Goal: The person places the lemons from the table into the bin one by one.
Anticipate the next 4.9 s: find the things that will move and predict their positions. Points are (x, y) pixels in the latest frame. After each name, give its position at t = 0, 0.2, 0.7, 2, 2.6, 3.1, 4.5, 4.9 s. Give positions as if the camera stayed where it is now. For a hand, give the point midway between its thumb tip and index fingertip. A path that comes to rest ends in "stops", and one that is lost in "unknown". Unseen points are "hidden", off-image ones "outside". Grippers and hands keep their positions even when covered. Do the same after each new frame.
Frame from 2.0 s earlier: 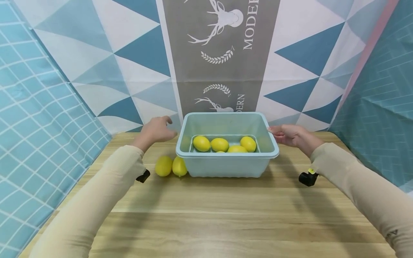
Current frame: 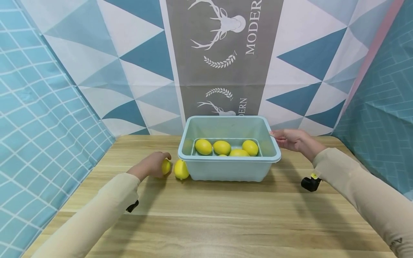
yellow lemon: (165, 167) (165, 167) (164, 169) (162, 164) (162, 160) (162, 157) (171, 141) (173, 137)
left hand: (163, 167) (162, 170) (163, 170) (159, 167) (158, 163) (158, 161) (167, 145) (169, 139)

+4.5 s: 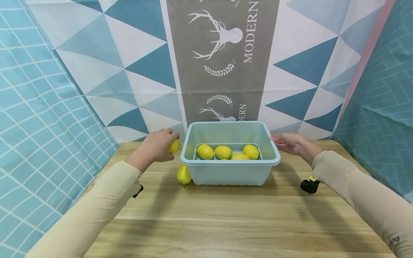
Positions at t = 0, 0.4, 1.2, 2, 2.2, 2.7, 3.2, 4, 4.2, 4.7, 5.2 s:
yellow lemon: (174, 145) (176, 141) (189, 131) (208, 128) (211, 129) (218, 145) (215, 157) stops
yellow lemon: (185, 174) (185, 174) (185, 174) (185, 174) (185, 174) (185, 174) (185, 174) (185, 174) (185, 174) (182, 173) (175, 173)
left hand: (170, 149) (172, 143) (186, 134) (205, 131) (209, 131) (217, 128) (190, 127) (179, 157) (182, 163) (182, 167) (174, 173)

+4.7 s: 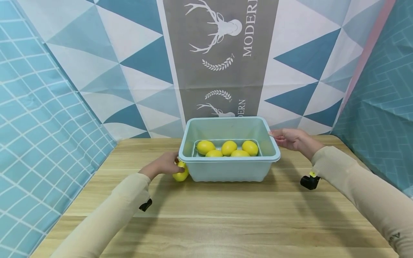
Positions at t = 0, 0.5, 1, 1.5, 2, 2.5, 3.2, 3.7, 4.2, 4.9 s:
yellow lemon: (181, 171) (173, 171) (171, 172) (169, 174) (166, 174) (164, 166) (165, 158) (165, 148) (172, 136) (185, 125)
left hand: (180, 165) (172, 171) (169, 173) (166, 177) (164, 177) (160, 170) (161, 162) (162, 152) (167, 140) (182, 130)

